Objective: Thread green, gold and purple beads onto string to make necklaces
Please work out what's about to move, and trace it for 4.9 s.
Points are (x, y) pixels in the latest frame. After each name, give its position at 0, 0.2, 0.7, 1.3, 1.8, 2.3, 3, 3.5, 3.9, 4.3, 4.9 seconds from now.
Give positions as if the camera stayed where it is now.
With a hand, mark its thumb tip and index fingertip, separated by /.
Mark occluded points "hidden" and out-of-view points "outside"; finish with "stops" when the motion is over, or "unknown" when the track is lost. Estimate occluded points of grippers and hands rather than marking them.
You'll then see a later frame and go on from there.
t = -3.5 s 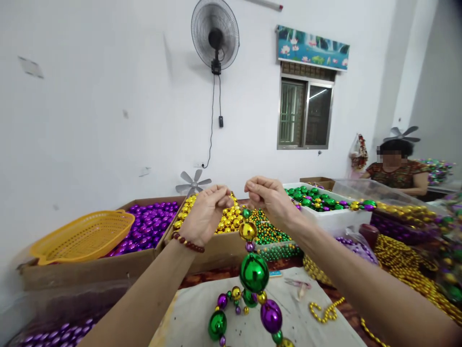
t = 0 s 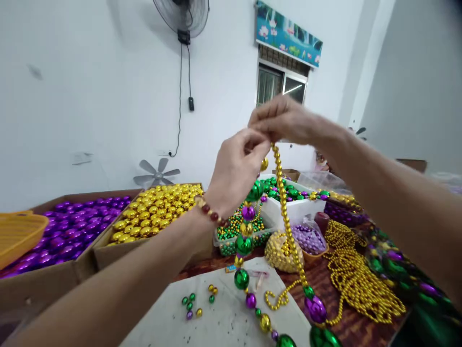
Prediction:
green, gold and purple bead necklace: (248, 246) (255, 264) (280, 342) (239, 345) outside outside outside outside outside outside outside
left hand: (273, 145)/(271, 146) (257, 178)/(257, 174) (258, 243)/(256, 238) (218, 283)/(214, 288) (207, 292)/(204, 296) (204, 288)/(200, 292) (215, 293)/(210, 294) (208, 290)/(204, 293) (198, 308)/(193, 313) (197, 302)/(195, 308) (198, 293)/(195, 294)
right hand: (254, 132)/(255, 139) (251, 169)/(256, 177) (245, 236)/(253, 245) (215, 265)/(212, 262) (217, 292)/(216, 298) (211, 312)/(212, 322) (212, 295)/(209, 303) (202, 301)/(198, 313) (200, 284)/(202, 290) (196, 291)/(198, 301) (206, 293)/(204, 304)

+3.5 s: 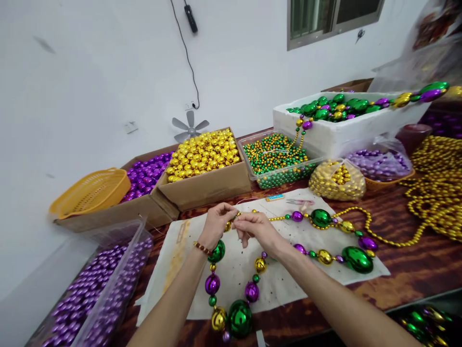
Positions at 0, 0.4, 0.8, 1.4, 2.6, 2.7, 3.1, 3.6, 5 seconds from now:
green, gold and purple bead necklace: (263, 259) (274, 261) (267, 262) (267, 261) (274, 256) stops
left hand: (240, 212)/(237, 214) (234, 224)/(232, 227) (234, 220)/(234, 224) (234, 214)/(233, 215) (237, 215)/(235, 217) (238, 216)/(236, 217) (239, 216)/(236, 216) (237, 212)/(238, 215) (236, 214)/(237, 216)
right hand: (234, 219)/(233, 227) (233, 207)/(236, 212) (232, 213)/(235, 219) (242, 214)/(242, 222) (241, 214)/(240, 218) (243, 215)/(242, 219) (242, 214)/(241, 218) (239, 212)/(238, 215) (242, 215)/(238, 217)

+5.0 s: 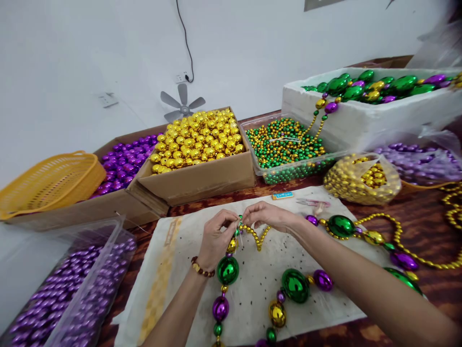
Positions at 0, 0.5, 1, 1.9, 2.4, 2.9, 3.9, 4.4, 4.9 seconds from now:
left hand: (240, 223)/(242, 225) (233, 218)/(231, 219) (232, 218)/(228, 218) (236, 222)/(233, 221) (230, 220)/(226, 221) (227, 220)/(223, 222) (220, 214)/(218, 218) (215, 213)/(212, 216) (219, 221)/(216, 224)
right hand: (247, 222)/(242, 224) (259, 207)/(259, 209) (251, 220)/(251, 224) (235, 201)/(233, 203) (238, 220)/(237, 226) (231, 218)/(229, 221) (233, 219)/(233, 222) (237, 225)/(235, 231) (224, 214)/(225, 219)

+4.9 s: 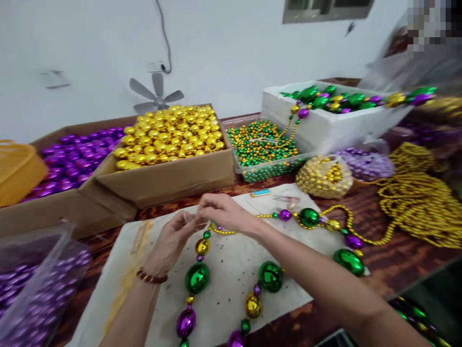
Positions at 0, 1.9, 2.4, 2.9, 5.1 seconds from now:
green, gold and purple bead necklace: (271, 277) (259, 294) (260, 293) (264, 290) (271, 287)
pink thread snips: (287, 200) (218, 223) (215, 224) (224, 218) (289, 201)
left hand: (197, 221)/(193, 224) (196, 217)/(193, 221) (198, 217)/(195, 221) (198, 216)/(195, 220) (184, 257)/(179, 261)
right hand: (203, 213)/(203, 218) (211, 235)/(216, 238) (209, 238)/(216, 240) (223, 222)/(226, 224) unknown

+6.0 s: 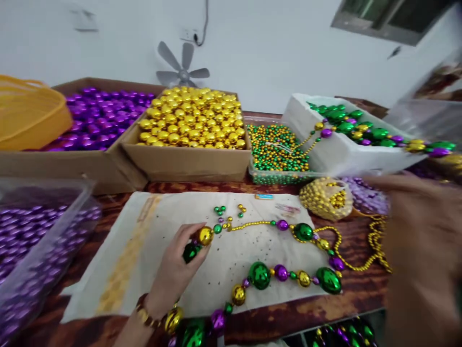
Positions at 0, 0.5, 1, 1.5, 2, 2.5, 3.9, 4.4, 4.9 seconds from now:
green, gold and purple bead necklace: (259, 276) (269, 267) (266, 268) (265, 269) (265, 269) (265, 267) (265, 270) (264, 271) (265, 276)
blue and orange lighter: (264, 197) (264, 197) (262, 195) (250, 209) (235, 216) hidden hidden (248, 202) hidden
left hand: (207, 244)/(207, 226) (222, 244)/(221, 226) (219, 243)/(217, 226) (220, 238)/(220, 220) (217, 243)/(217, 224) (209, 243)/(206, 225) (211, 235)/(204, 221) (208, 234)/(202, 220) (198, 239)/(191, 225)

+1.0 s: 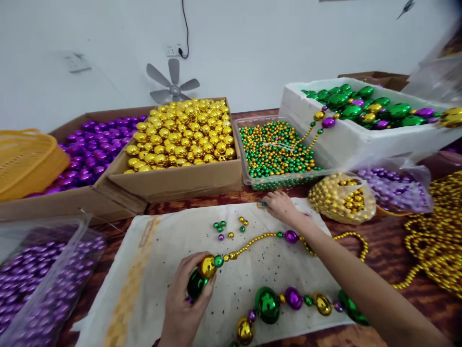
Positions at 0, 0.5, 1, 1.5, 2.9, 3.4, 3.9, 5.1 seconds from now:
green, gold and purple bead necklace: (267, 305) (264, 310) (263, 309) (265, 305) (266, 307) (265, 308) (265, 317) (266, 323)
blue and orange lighter: (264, 204) (243, 231) (224, 244) hidden hidden (243, 220) hidden (280, 220)
left hand: (211, 275)/(208, 254) (211, 270)/(209, 249) (209, 275)/(207, 253) (201, 275)/(195, 255) (204, 264)/(196, 248) (200, 265)/(194, 248) (187, 273)/(181, 256) (175, 271)/(165, 253)
right hand: (269, 204)/(266, 203) (244, 232)/(237, 232) (219, 239)/(232, 248) (220, 258)/(229, 268) (211, 242)/(222, 244) (246, 219)/(250, 220) unknown

